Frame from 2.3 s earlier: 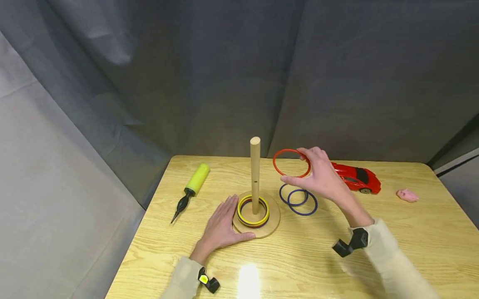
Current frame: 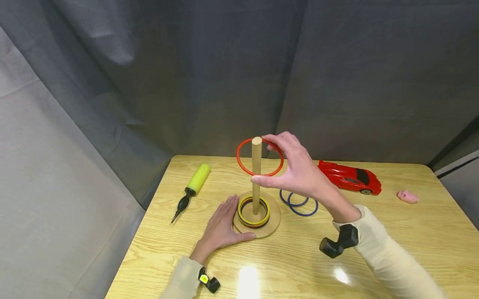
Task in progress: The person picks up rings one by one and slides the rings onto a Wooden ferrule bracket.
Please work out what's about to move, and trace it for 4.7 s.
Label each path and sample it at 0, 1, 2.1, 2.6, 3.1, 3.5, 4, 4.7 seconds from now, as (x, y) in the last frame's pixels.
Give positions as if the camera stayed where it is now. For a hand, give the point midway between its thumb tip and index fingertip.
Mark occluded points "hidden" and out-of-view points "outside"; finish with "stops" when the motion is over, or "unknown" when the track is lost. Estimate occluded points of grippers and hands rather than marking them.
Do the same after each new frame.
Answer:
red plastic ring: (260, 157) (258, 189) (254, 209) stops
right hand: (263, 160) (261, 189) (259, 209) (262, 207) (289, 196) (302, 194) stops

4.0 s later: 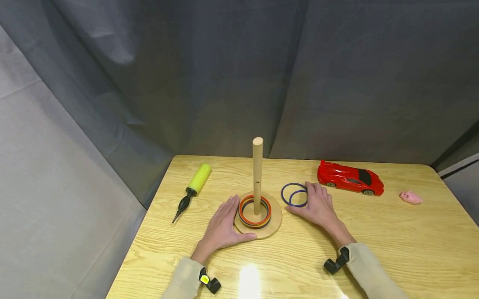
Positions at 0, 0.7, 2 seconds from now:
blue plastic ring: (296, 194) (296, 193) (293, 150)
right hand: (302, 193) (302, 193) (298, 152)

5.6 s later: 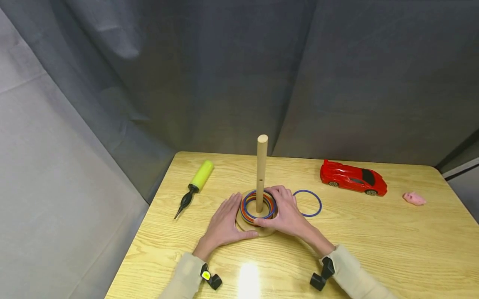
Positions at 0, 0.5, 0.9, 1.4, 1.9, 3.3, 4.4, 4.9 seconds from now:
right hand: (264, 204) (263, 206) (263, 206) (273, 204) (289, 201) (312, 203) (310, 203) (307, 202)

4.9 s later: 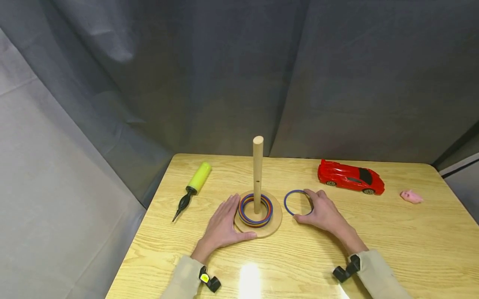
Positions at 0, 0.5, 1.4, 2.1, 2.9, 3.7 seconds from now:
blue plastic ring: (299, 203) (297, 204) (295, 204) (299, 201) (302, 171) (289, 140)
right hand: (305, 202) (303, 203) (299, 203) (302, 200) (306, 172) (292, 140)

